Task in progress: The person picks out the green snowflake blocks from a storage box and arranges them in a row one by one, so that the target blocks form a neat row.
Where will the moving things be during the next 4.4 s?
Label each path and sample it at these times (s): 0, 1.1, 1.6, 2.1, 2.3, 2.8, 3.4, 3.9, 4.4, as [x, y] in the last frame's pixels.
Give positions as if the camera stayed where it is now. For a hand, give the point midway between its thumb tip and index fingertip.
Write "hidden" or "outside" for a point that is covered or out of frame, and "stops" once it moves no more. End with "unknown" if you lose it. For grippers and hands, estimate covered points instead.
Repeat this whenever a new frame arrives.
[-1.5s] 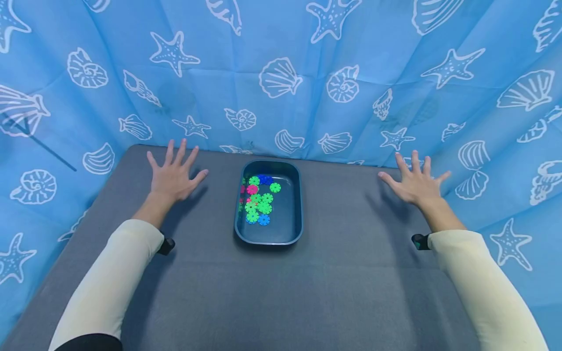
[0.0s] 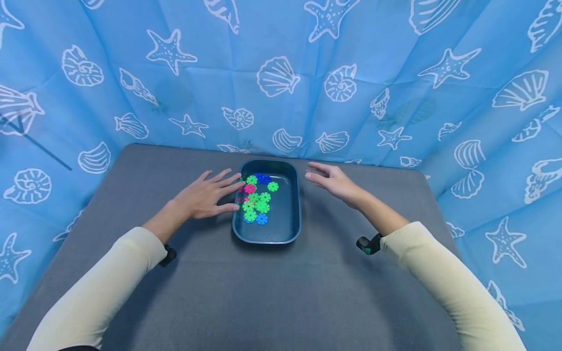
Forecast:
right hand: [313, 169] [270, 192] [266, 192] [261, 193] [260, 193] [257, 193] [254, 193] stops

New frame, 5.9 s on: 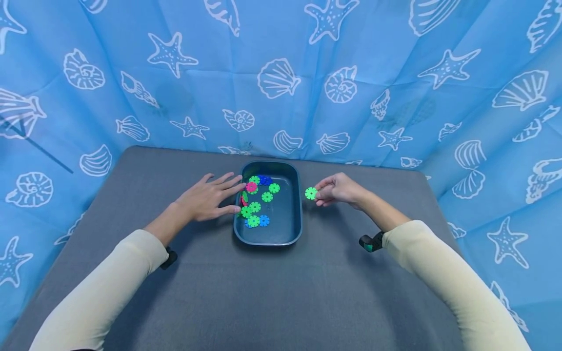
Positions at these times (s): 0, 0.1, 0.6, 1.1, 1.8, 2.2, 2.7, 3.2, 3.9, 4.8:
green snowflake block: [311, 193] [314, 195] [317, 203] stops
green snowflake block: [245, 197] [245, 197] [245, 197] [245, 197] [245, 197] [245, 197] [245, 197] [245, 197] [246, 196] [266, 195]
right hand: [320, 194] [324, 196] [327, 204] [328, 205] [313, 177] [286, 175] [260, 187] [250, 194] [252, 195] [275, 190]

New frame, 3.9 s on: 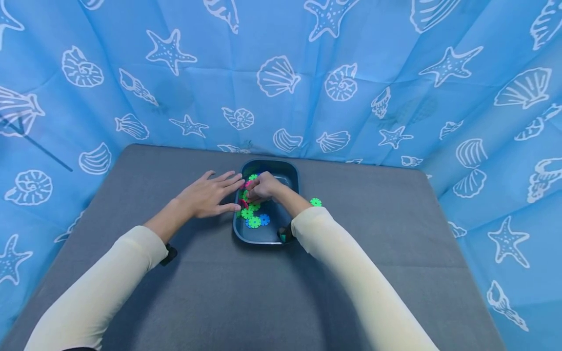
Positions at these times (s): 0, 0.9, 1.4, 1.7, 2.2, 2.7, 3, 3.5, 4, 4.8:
green snowflake block: [246, 195] [265, 193] [303, 199] [315, 200] [329, 203] stops
right hand: [252, 194] [274, 189] [313, 196] [326, 197] [339, 202] [340, 203] [340, 195] [311, 174] [267, 194] [255, 209]

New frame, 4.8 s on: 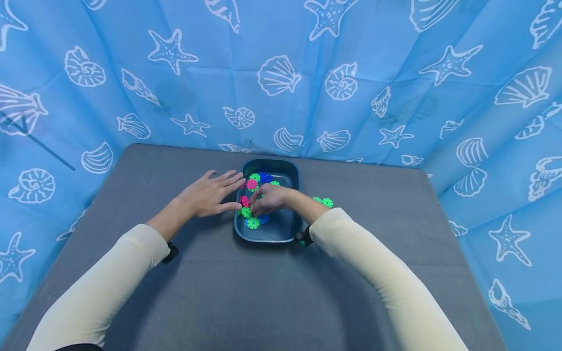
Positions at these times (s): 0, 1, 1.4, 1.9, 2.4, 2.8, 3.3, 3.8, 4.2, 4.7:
green snowflake block: [246, 212] [243, 213] [243, 213] [247, 211] [264, 203] [303, 196] [340, 198] [339, 203] stops
right hand: [255, 207] [246, 212] [246, 212] [253, 209] [273, 200] [313, 193] [350, 197] [350, 201] [351, 203] [347, 192]

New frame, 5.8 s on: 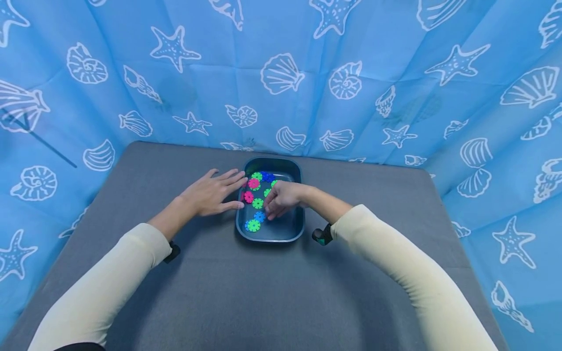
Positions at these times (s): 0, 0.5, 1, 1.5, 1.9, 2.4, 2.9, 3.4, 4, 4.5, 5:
green snowflake block: [254, 225] [254, 225] [250, 233] [252, 235] [256, 234] [263, 232] [294, 221] [331, 196] [356, 205] stops
right hand: [270, 208] [262, 215] [255, 224] [252, 231] [256, 230] [264, 222] [298, 210] [339, 186] [366, 199] [363, 203] [365, 205]

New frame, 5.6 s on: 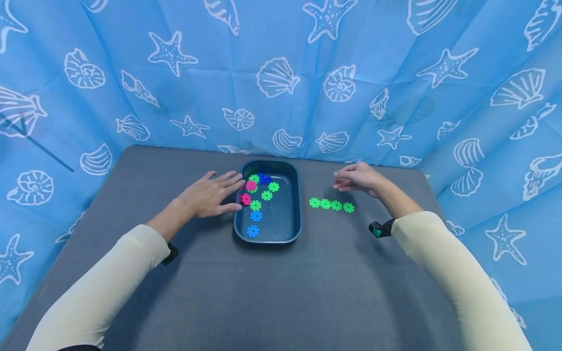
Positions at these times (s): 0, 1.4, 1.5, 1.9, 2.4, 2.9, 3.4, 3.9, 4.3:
green snowflake block: [256, 205] [250, 208] [247, 209] [245, 210] [242, 212] [245, 210] [266, 204] [307, 205] [335, 206]
right hand: [340, 176] [258, 197] [257, 199] [251, 203] [246, 204] [252, 204] [275, 201] [316, 201] [345, 203]

